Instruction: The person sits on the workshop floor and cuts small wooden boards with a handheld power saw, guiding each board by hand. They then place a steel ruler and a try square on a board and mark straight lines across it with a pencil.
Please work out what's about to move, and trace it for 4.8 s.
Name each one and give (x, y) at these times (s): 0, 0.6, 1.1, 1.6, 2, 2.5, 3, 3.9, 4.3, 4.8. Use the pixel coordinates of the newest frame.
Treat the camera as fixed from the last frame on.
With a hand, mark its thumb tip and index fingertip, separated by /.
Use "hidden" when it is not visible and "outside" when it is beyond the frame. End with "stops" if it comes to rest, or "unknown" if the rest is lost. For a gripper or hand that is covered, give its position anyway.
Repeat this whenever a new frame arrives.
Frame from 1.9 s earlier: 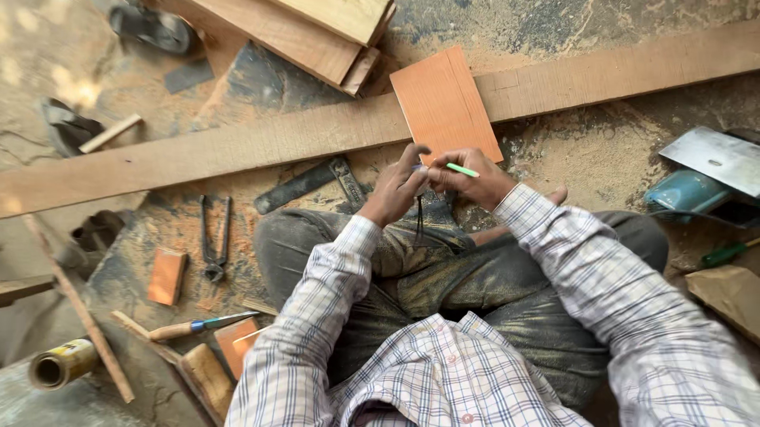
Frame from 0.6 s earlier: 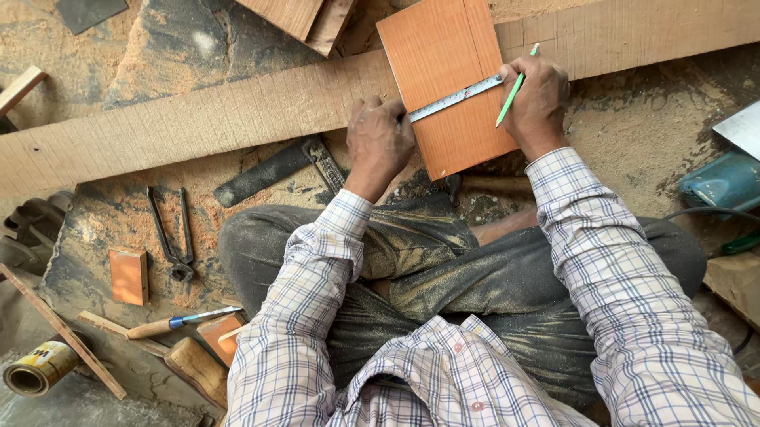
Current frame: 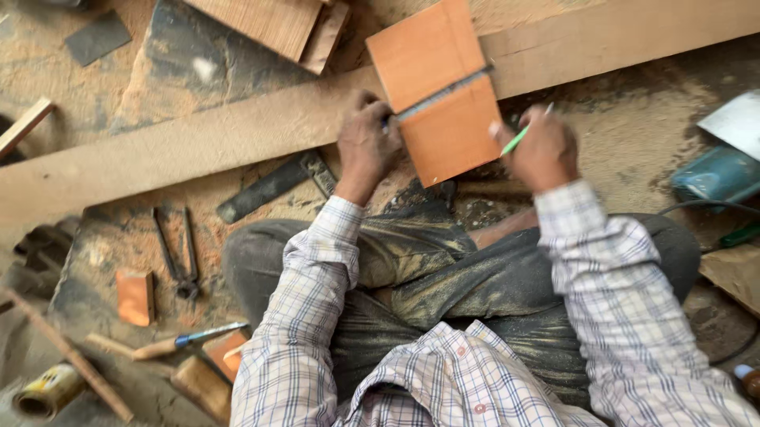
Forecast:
orange rectangular wooden board: (436, 91) (444, 88) (472, 96) (443, 94) (446, 93) (442, 95) (433, 95) stops
green pencil: (520, 136) (537, 123) (547, 99) (536, 84) (561, 76) (531, 85) (550, 79) (537, 86) (566, 70) (539, 79)
small blue tape measure: (387, 121) (366, 77) (388, 137) (392, 126) (408, 115) (357, 128) (349, 122) (345, 116) stops
left hand: (391, 118)/(389, 117) (371, 77)/(371, 79) (387, 138)/(391, 141) (394, 122)/(390, 125) (416, 112)/(410, 115) (362, 125)/(361, 125) (369, 119)/(360, 123) (350, 116)/(353, 110) stops
right hand: (491, 126)/(525, 130) (510, 116)/(529, 109) (528, 90)/(552, 73) (527, 75)/(532, 53) (518, 63)/(523, 57) (514, 65)/(518, 71) (525, 62)/(524, 63) (503, 70)/(517, 74) (534, 34)/(513, 52) (472, 78)/(478, 93)

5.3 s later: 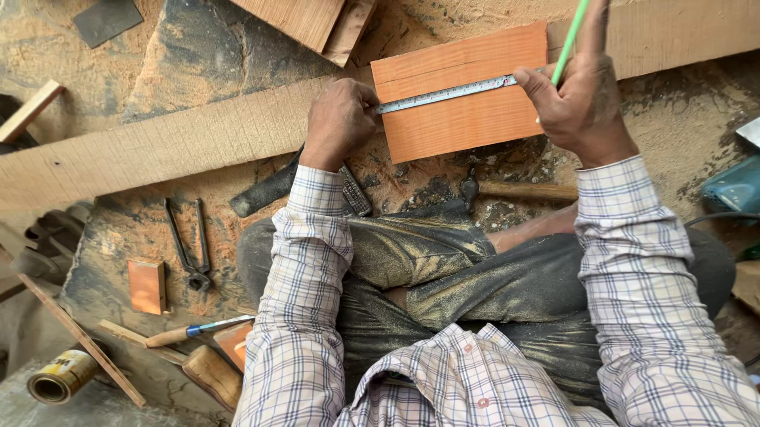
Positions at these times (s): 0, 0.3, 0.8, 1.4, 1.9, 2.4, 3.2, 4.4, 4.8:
green pencil: (571, 38) (592, 55) (566, 78) (552, 93) (552, 88) (505, 102) (471, 70) (525, 96) (529, 91)
small blue tape measure: (367, 110) (368, 112) (370, 112) (369, 109) (369, 110) (370, 110) (367, 109) (308, 129) (306, 129)
left hand: (370, 112)/(376, 107) (370, 113)/(376, 108) (370, 114)/(378, 109) (370, 113)/(376, 108) (369, 112)/(376, 108) (369, 110)/(379, 105) (386, 108)/(378, 108) (311, 131)/(321, 126) (307, 131)/(318, 125)
right hand: (519, 65)/outside (561, 48)/(569, 58) (546, 53)/(517, 82) (500, 86)/(501, 91) (501, 82)/(500, 91) (449, 102)/(450, 105) (425, 89)/(427, 100) (480, 86)/(480, 84) (479, 83)/(479, 80)

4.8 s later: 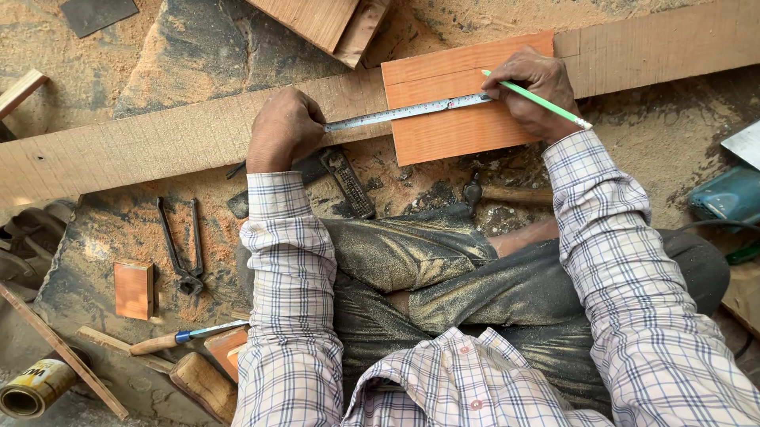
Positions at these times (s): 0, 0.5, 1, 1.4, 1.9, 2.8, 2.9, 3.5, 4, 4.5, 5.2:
green pencil: (537, 100) (535, 99) (617, 154) (572, 144) (598, 146) (613, 129) (589, 129) (549, 154) (532, 22) (586, 139) (581, 134)
small blue tape measure: (316, 129) (315, 128) (281, 153) hidden hidden (307, 207) stops
black steel try square: (308, 170) (308, 170) (308, 170) (272, 194) (307, 184) (477, 101) (475, 101) (477, 98) (479, 92) (484, 99) (414, 94)
left hand: (312, 131)/(323, 126) (313, 131)/(323, 127) (300, 148)/(293, 148) (369, 182)/(327, 166) (361, 201)/(305, 175) (456, 148)/(486, 113) (455, 152)/(483, 114) (461, 169)/(483, 110) (457, 176)/(474, 109) (460, 140)/(437, 113) (423, 135)/(397, 143)
right hand: (488, 90)/(488, 87) (487, 90)/(488, 89) (571, 115)/(570, 112) (555, 127)/(555, 125) (594, 120)/(576, 130) (615, 105)/(593, 109) (594, 110)/(570, 108) (531, 140)/(526, 159) (515, 0)/(508, 15) (558, 128)/(566, 130) (583, 133)/(576, 134)

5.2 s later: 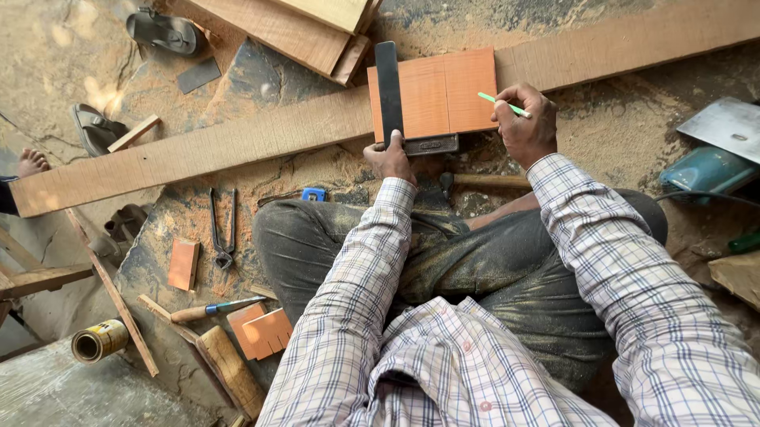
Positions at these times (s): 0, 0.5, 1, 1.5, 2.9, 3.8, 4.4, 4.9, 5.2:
orange rectangular wooden board: (432, 95) (432, 95) (432, 95) (432, 95) (403, 110) (423, 98) stops
green pencil: (503, 104) (453, 105) (404, 128) (391, 62) (558, 108) (511, 104) (472, 142) (509, 209) (492, 213)
black steel try square: (389, 101) (389, 96) (389, 92) (388, 94) (316, 138) stops
left hand: (398, 129)/(381, 140) (394, 122)/(380, 137) (394, 124)/(383, 138) (390, 120)/(379, 136) (410, 139)/(417, 147) (265, 258)/(253, 248) (262, 228)/(257, 225) (324, 196)/(310, 185) (327, 201)/(311, 184)
right hand: (503, 102)/(501, 107) (451, 99)/(446, 95) (403, 109)/(403, 125) (388, 54)/(387, 70) (534, 120)/(535, 108) (486, 120)/(491, 91) (465, 127)/(480, 139) (507, 164)/(491, 177) (482, 174)/(470, 191)

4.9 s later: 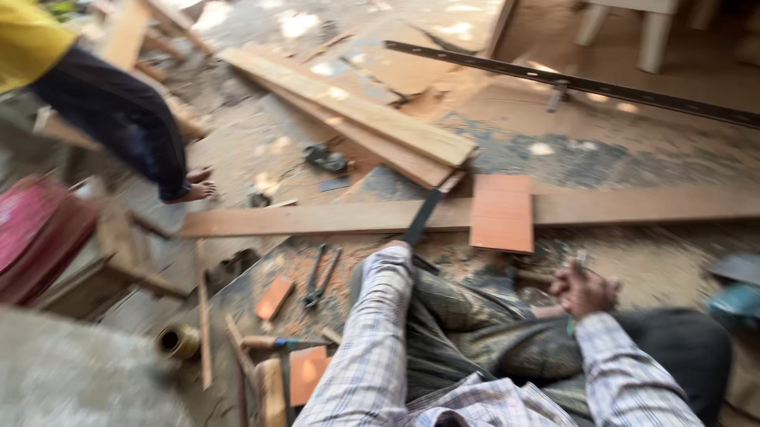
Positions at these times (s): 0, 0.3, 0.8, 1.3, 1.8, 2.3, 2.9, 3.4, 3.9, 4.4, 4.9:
green pencil: (576, 297) (562, 292) (547, 295) (531, 304) (565, 244) (563, 235) (544, 228) (541, 246) (540, 244) (537, 248) (535, 248)
small blue tape measure: hidden hidden (401, 242) (495, 287) (464, 242) (461, 251) stops
left hand: (416, 264)/(405, 257) (419, 267)/(407, 254) (395, 229)/(413, 230) (502, 285)/(491, 292) (479, 239)/(472, 239) (465, 244)/(467, 244) stops
right hand: (573, 255)/(559, 270) (554, 254)/(542, 274) (522, 280)/(526, 291) (500, 290)/(500, 297) (534, 235)/(542, 235) (548, 217)/(543, 232) (526, 225)/(524, 231) (514, 245)/(515, 250) stops

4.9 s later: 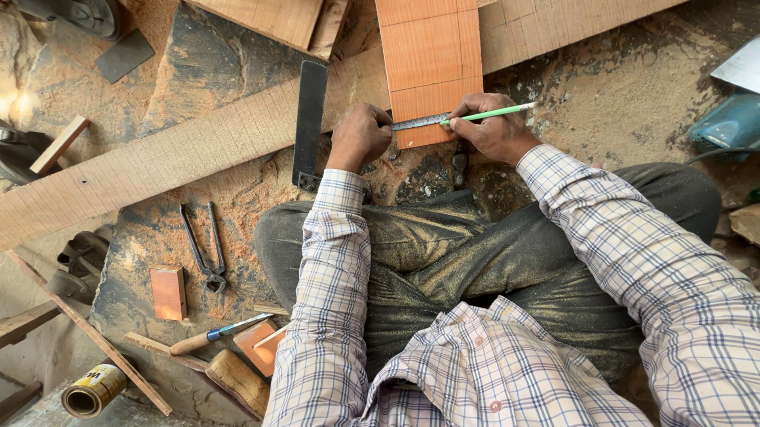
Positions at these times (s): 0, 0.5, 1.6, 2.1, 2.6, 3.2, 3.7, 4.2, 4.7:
green pencil: (487, 114) (507, 98) (506, 103) (506, 101) (504, 103) (507, 102) (511, 100) (509, 101) (502, 104)
small blue tape measure: (380, 128) (382, 125) (383, 126) (383, 125) (381, 125) (382, 126) (395, 123) stops
right hand: (451, 122)/(453, 126) (468, 104)/(467, 113) (469, 112)/(470, 120) (470, 112)/(472, 120) (468, 113)/(470, 120) (470, 112)/(470, 119) (474, 110)/(475, 118) (471, 112)/(472, 118) (463, 115)/(468, 117)

